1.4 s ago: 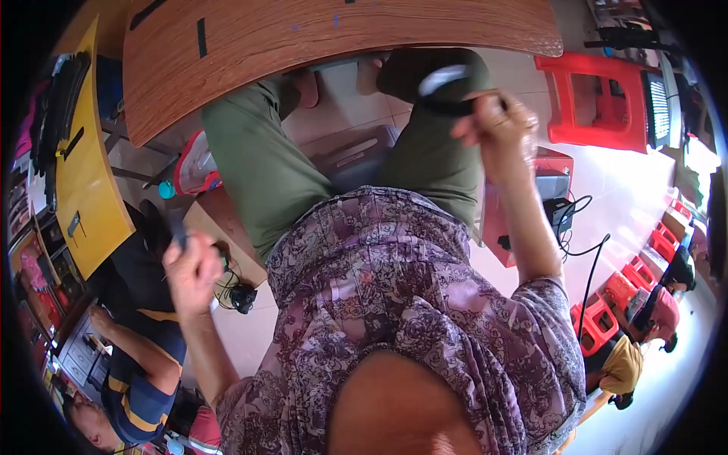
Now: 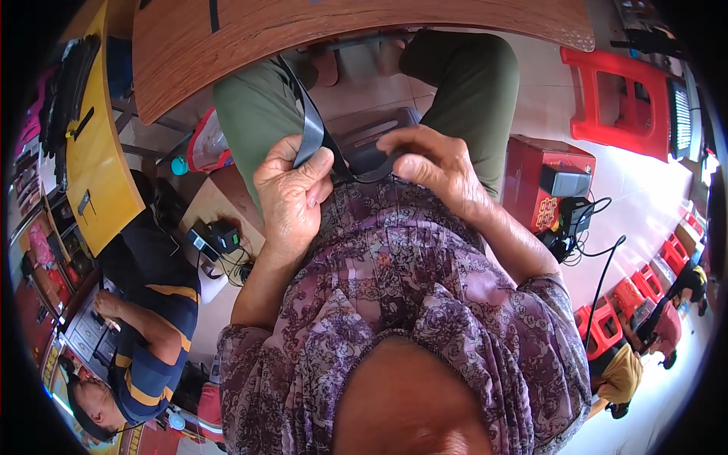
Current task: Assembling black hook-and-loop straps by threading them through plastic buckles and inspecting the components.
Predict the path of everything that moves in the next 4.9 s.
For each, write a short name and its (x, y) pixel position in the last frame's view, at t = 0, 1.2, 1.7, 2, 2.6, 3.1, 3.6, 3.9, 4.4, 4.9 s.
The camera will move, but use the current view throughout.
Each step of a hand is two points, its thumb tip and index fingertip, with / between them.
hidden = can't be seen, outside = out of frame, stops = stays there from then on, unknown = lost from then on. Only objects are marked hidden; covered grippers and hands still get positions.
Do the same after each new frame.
hook-and-loop strap with white logo: (370, 171) (418, 101) (403, 108) (401, 106) (399, 98) (330, 102) (397, 132) (363, 131) (355, 115) (351, 98)
left hand: (325, 151)/(318, 145) (113, 19)/(129, 17) unknown
right hand: (394, 165)/(386, 149) (437, 131)/(438, 129) (422, 140)/(422, 131) (422, 131)/(421, 124) (422, 134)/(413, 132) (389, 135)/(387, 123) (416, 126)/(411, 133) (449, 113)/(439, 115) (451, 107)/(441, 107) (458, 91)/(449, 90)

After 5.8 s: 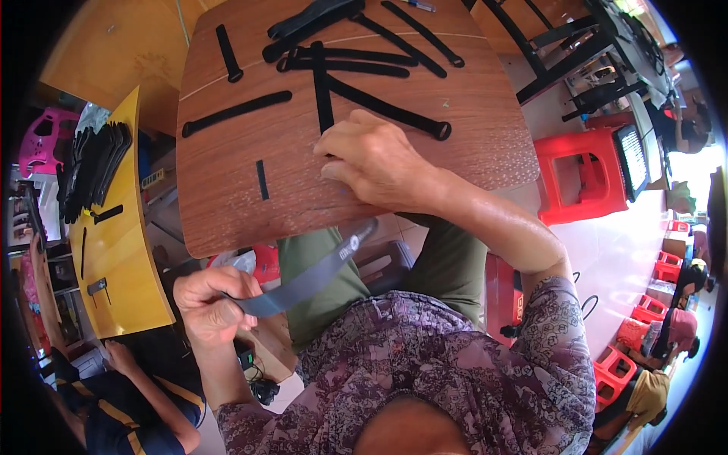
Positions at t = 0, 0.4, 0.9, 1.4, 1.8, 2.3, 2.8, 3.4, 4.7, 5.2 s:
hook-and-loop strap with white logo: (305, 284) (307, 284) (311, 259) (318, 239) (297, 187) (300, 151) (307, 145) stops
left hand: (229, 311)/(242, 296) (247, 314)/(254, 294) (245, 292)/(259, 276) (243, 275)/(255, 261) (239, 203)/(243, 196) (239, 163)/(242, 164) stops
right hand: (330, 173)/(332, 160) (325, 133)/(322, 122) (340, 79)/(334, 75) (324, 110)/(318, 115) (355, 178)/(351, 182) (366, 132)/(367, 136) (379, 122)/(378, 125) (383, 125)/(384, 133) (385, 125)/(381, 126) (386, 126)/(382, 126)

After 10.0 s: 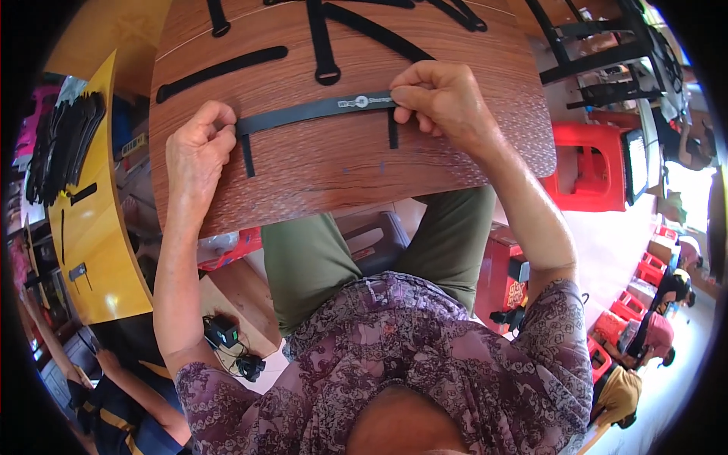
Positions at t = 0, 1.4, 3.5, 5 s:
left hand: (229, 131)/(231, 126) (245, 118)/(235, 118) unknown
right hand: (401, 93)/(398, 96) (394, 91)/(394, 94) (397, 115)/(391, 113) (393, 73)/(393, 87)

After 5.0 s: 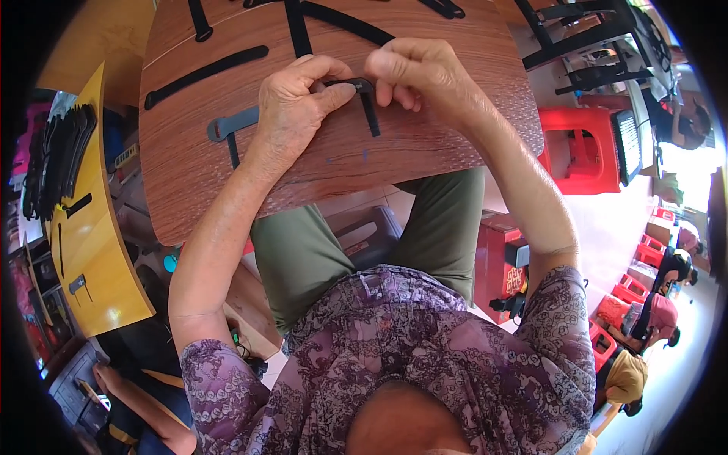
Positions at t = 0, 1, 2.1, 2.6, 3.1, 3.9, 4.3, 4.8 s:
left hand: (351, 93)/(349, 78) (222, 117)/(212, 110) (222, 123)/(209, 111) (222, 122)/(211, 110) (223, 123)/(212, 111) (207, 120)/(205, 108) (281, 168)/(259, 118) (278, 177)/(257, 124)
right hand: (372, 62)/(373, 77) (369, 76)/(376, 87) (376, 81)/(385, 92) (377, 81)/(388, 91) (378, 83)/(392, 91) (390, 76)/(401, 85) (311, 154)/(305, 96) (330, 172)/(331, 107)

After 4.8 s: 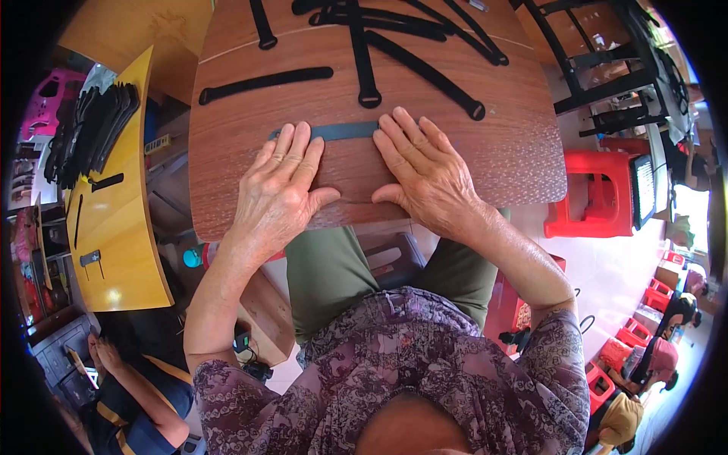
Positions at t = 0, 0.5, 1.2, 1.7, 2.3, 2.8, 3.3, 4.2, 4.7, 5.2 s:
black hook-and-loop strap: (427, 72) (427, 72) (427, 72) (420, 75) (442, 51) (447, 32) (501, 36) (505, 35) (516, 36) (619, 91)
black hook-and-loop strap: (362, 55) (362, 55) (362, 55) (362, 55) (363, 52) (366, 48) (359, 48) (367, 36) (367, 36) hidden
black hook-and-loop strap: (457, 31) (457, 31) (457, 31) (457, 31) (457, 31) (457, 31) (483, 46) (471, 57) stops
left hand: (328, 194)/(315, 141) (201, 90)/(192, 80) (345, 90)/(340, 77) (356, 77)/(364, 60) (358, 71)/(368, 63) (343, 71)/(357, 55) (349, 75)/(356, 60) (439, 57)/(432, 27) stops
right hand: (377, 197)/(386, 137) (422, 111)/(415, 97) (465, 88)/(463, 77) (460, 109)/(473, 104) (497, 60)/(492, 62) (505, 23)/(501, 28) (545, 49)/(545, 52) (554, 31)/(546, 35) (558, 38)/(546, 43) (657, 50)/(645, 40)

